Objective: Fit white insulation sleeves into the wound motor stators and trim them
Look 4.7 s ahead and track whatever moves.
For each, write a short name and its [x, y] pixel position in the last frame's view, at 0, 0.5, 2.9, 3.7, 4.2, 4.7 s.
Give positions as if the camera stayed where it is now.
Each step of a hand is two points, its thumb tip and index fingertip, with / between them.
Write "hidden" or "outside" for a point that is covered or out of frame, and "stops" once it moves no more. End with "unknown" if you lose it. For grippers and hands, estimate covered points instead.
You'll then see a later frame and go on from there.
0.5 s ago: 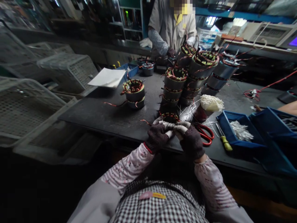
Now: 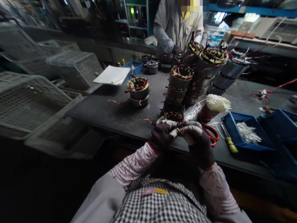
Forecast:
left hand: [179, 130]/[179, 125] [180, 134]/[180, 133] [179, 130]/[179, 129] [178, 132]/[180, 131] [181, 133]/[182, 132] [181, 134]/[180, 130]
right hand: [183, 130]/[181, 130] [183, 113]/[180, 113] [186, 139]/[186, 136] [181, 133]/[178, 132] [182, 133]/[180, 133] unknown

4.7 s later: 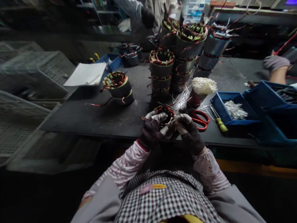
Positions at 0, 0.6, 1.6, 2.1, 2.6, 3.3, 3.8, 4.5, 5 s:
white insulation sleeve: hidden hidden [180, 128] [174, 137] [173, 134] [167, 120] hidden hidden hidden
left hand: [171, 126]/[169, 122] [171, 131]/[172, 126] [169, 124]/[169, 118] [163, 120]/[168, 115] [164, 121]/[168, 115] [164, 120]/[166, 112] [167, 124]/[169, 123] stops

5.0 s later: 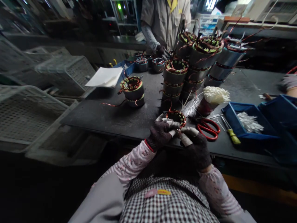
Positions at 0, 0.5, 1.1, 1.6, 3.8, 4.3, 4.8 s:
wound motor stator: [176, 120] [176, 120] [175, 120] [175, 120] [175, 124] stops
red-handled scissors: [206, 128] [206, 128] [206, 128] [206, 128] [207, 133] [205, 135] [206, 136]
left hand: [176, 130]/[180, 127] [177, 129]/[180, 129] [178, 133]/[181, 130] [180, 132]/[180, 127] [173, 135]/[168, 121] [175, 135]/[168, 120] [180, 144]/[172, 125]
right hand: [179, 132]/[179, 131] [178, 131]/[178, 131] [179, 132]/[176, 128] [189, 131]/[186, 133] [198, 134]/[200, 132] [202, 141]/[199, 128] [201, 132]/[201, 127]

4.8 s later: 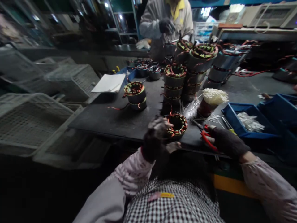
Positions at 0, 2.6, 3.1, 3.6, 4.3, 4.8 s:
wound motor stator: [176, 126] [147, 98] stops
wound motor stator: [135, 92] [170, 126] [168, 122] [170, 123] stops
red-handled scissors: [206, 136] [204, 127] stops
left hand: [181, 143]/[173, 125] [169, 133]/[170, 124] [166, 111]/[166, 118] [131, 115]/[137, 119] [175, 131]/[176, 122] [178, 133]/[173, 128]
right hand: [202, 132]/[202, 127] [174, 140]/[166, 128] [170, 129]/[170, 117] [213, 116]/[206, 118] [226, 106]/[223, 106] unknown

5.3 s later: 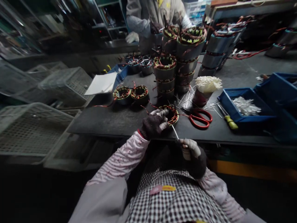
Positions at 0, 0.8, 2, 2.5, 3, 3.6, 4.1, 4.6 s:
white insulation sleeve: hidden [174, 126] hidden hidden [174, 107] hidden hidden hidden
left hand: [167, 123]/[169, 118] [173, 121]/[173, 119] [172, 124]/[171, 118] [174, 129]/[171, 117] [162, 128]/[171, 128] [167, 124]/[171, 125] [168, 122]/[169, 116] [170, 122]/[171, 120]

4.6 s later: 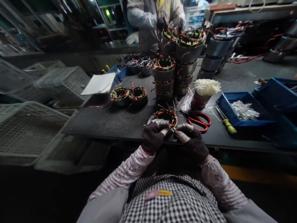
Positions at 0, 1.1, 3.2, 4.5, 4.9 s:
white insulation sleeve: hidden hidden [224, 102] [174, 140] [175, 139]
left hand: [168, 125]/[169, 124] [170, 128]/[171, 126] [164, 128]/[172, 131] [168, 124]/[169, 116] [168, 123]/[169, 117]
right hand: [176, 132]/[175, 130] [172, 128]/[170, 127] [229, 105]/[227, 106] [185, 163]/[180, 151] [183, 160]/[181, 149]

